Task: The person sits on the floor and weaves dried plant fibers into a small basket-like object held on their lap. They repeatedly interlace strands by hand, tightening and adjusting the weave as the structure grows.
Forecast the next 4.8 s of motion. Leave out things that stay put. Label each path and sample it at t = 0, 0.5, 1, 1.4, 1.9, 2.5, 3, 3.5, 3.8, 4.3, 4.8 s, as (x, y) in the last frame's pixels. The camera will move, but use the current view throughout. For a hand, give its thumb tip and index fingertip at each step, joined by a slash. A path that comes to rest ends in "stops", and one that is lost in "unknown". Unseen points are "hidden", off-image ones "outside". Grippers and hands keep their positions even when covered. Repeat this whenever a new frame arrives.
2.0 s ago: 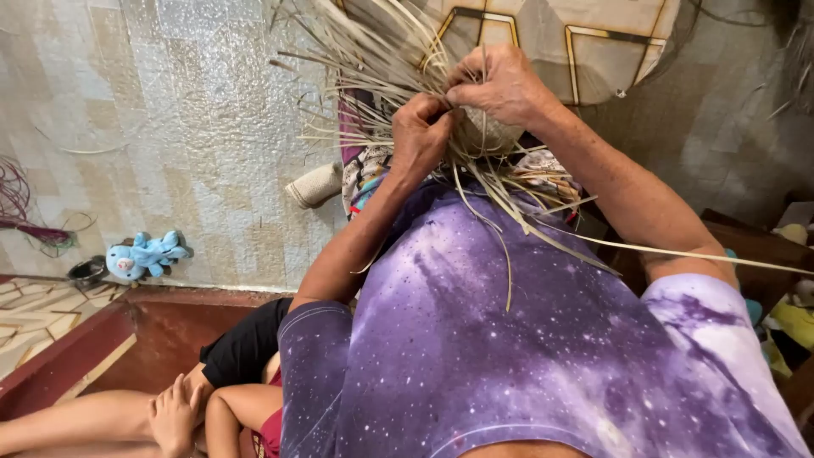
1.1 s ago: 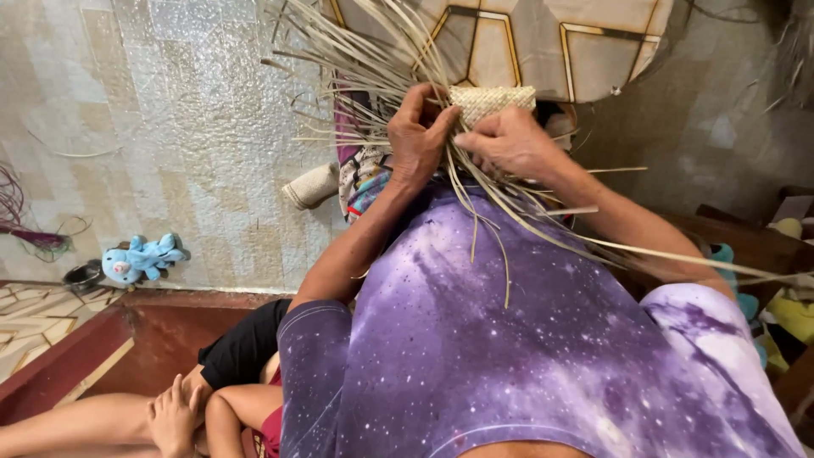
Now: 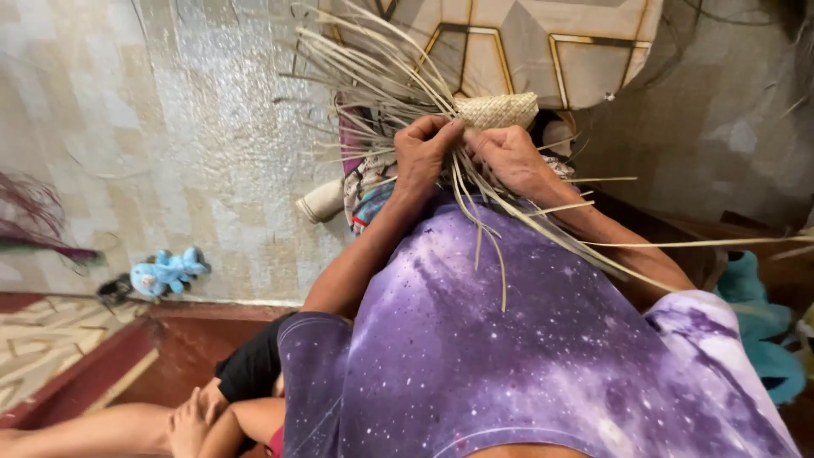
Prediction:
small woven straw basket with loose fiber ends: (495, 111) (511, 46) outside outside outside outside (518, 30) (511, 23) (495, 10) (499, 27) (567, 8)
left hand: (460, 122)/(456, 127) outside (483, 23)/(457, 47) (531, 22)/(524, 25) outside outside (493, 31)/(487, 13) (482, 31)/(474, 19) (479, 22)/(477, 11) (491, 40)/(492, 44) (470, 33)/(479, 48)
right hand: (463, 135)/(470, 164) outside (595, 161)/(598, 159) (786, 44)/outside outside (605, 4)/outside (510, 23)/(491, 6) (512, 33)/(489, 27) (481, 23)/(496, 12) (451, 34)/outside (573, 25)/outside

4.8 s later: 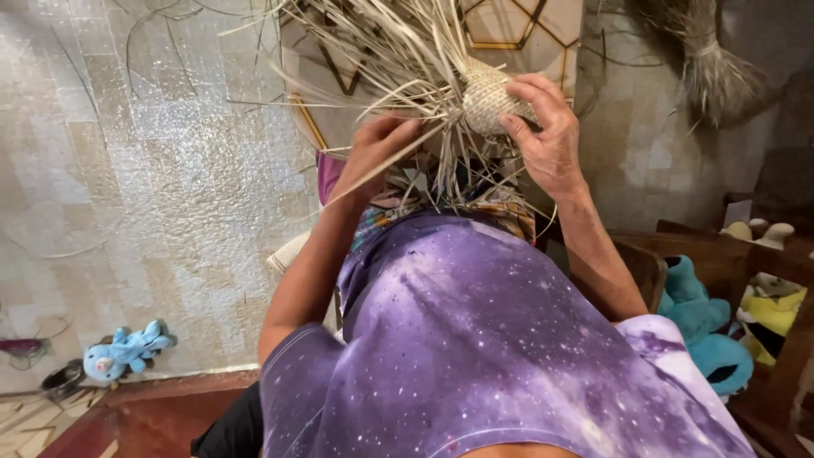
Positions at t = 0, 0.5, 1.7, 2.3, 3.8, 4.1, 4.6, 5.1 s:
left hand: (418, 123)/(427, 130) (441, 138)/(431, 133) (447, 135)/(448, 131) (447, 124)/(453, 118) (461, 130)/(460, 127) (460, 125)/(461, 125) (457, 123)/(450, 134) (463, 120)/(464, 115)
right hand: (501, 114)/(506, 85) (495, 124)/(500, 96) (446, 114)/(427, 101) (445, 111)/(446, 113) (472, 159)/(471, 153) (475, 131)/(455, 123) (469, 110)/(448, 93) (454, 107)/(460, 110)

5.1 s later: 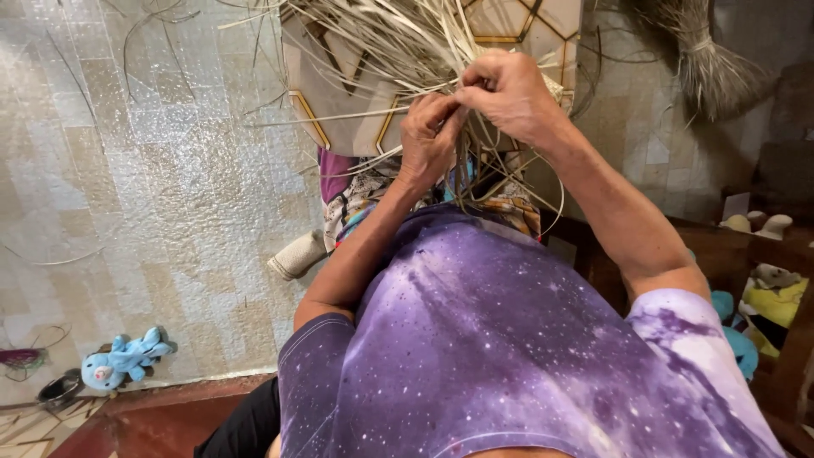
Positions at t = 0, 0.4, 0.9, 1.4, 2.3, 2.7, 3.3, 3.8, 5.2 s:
left hand: (468, 107)/(468, 101) (465, 102)/(464, 107) (470, 115)/(464, 119) (463, 124)/(451, 131) (468, 111)/(464, 119) (462, 107)/(457, 123) (468, 111)/(448, 127) (463, 107)/(454, 115) (474, 117)/(468, 112)
right hand: (459, 92)/(465, 95) (468, 134)/(472, 133) (480, 150)/(480, 148) (489, 107)/(462, 93) (470, 105)/(474, 103) (467, 103)/(481, 113) (706, 74)/(557, 164) (465, 146)/(463, 162) (468, 141)/(465, 151)

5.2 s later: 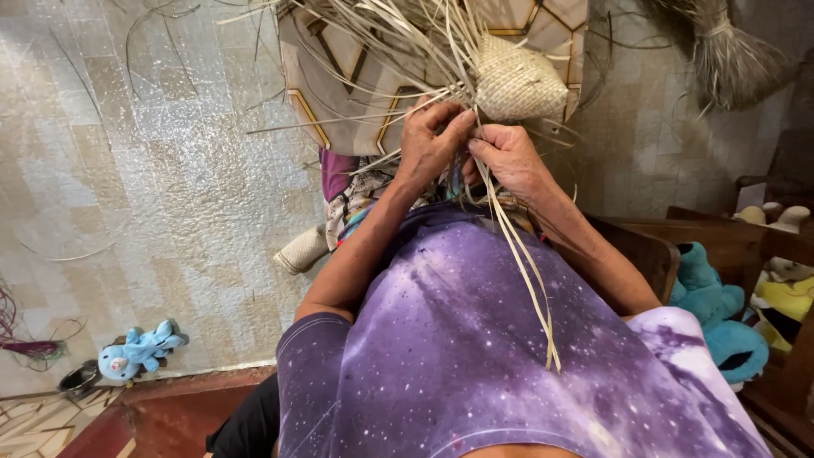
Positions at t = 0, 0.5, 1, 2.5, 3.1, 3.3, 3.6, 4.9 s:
left hand: (472, 117)/(466, 112) (476, 114)/(468, 108) (470, 115)/(463, 109) (439, 102)/(444, 103) (458, 106)/(447, 99) (454, 103)/(442, 109) (459, 104)/(452, 105) (463, 109)/(462, 115)
right hand: (466, 141)/(463, 152) (468, 156)/(484, 166) (485, 107)/(470, 92) (476, 96)/(469, 79) (492, 117)/(498, 101) (494, 113)/(499, 102) (494, 109)/(497, 101) (460, 93)/(467, 98)

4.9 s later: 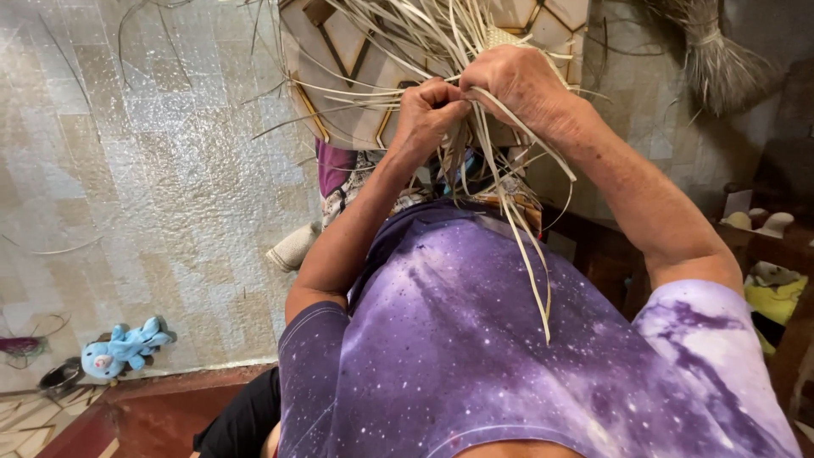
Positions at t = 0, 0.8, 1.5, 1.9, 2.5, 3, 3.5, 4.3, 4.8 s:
small woven straw basket with loose fiber ends: (513, 65) (516, 64) (522, 71) (528, 68) (530, 67) (530, 68) (531, 69) (527, 65) (522, 71)
left hand: (466, 104)/(465, 109) (476, 103)/(465, 104) (470, 100)/(469, 109) (476, 110)/(477, 109) (478, 102)/(479, 101) (477, 103)/(477, 105) (477, 101)/(480, 103) (473, 105)/(476, 106) (479, 105)/(463, 118)
right hand: (462, 88)/(470, 93) (453, 102)/(468, 110) (496, 112)/(498, 116) (491, 116)/(498, 132) (501, 111)/(500, 124) (510, 95)/(505, 101) (505, 125)/(501, 128) (501, 102)/(469, 83) (478, 84)/(463, 53)

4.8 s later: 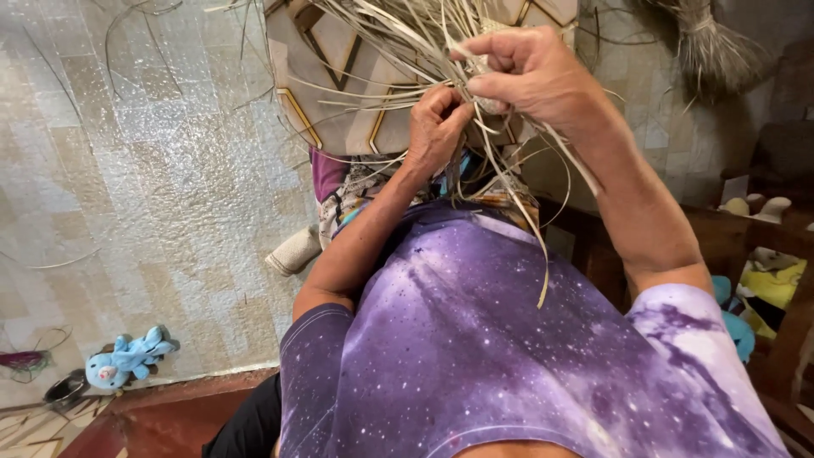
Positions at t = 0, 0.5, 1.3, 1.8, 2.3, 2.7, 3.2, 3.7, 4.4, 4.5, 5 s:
left hand: (471, 105)/(455, 118) (465, 94)/(469, 100) (476, 103)/(469, 109) (467, 106)/(459, 117) (477, 105)/(472, 100) (468, 101)/(458, 117) (471, 101)/(465, 106) (467, 103)/(454, 112) (385, 21)/(381, 31) (378, 27)/(361, 26) (467, 100)/(460, 103)
right hand: (468, 85)/(451, 53) (478, 124)/(507, 136) (503, 123)/(505, 133) (501, 106)/(464, 90) (478, 85)/(472, 87) (464, 86)/(471, 83) (481, 110)/(494, 115) (494, 133)/(497, 140) (459, 129)/(462, 142) (461, 125)/(462, 137) (465, 125)/(465, 137)

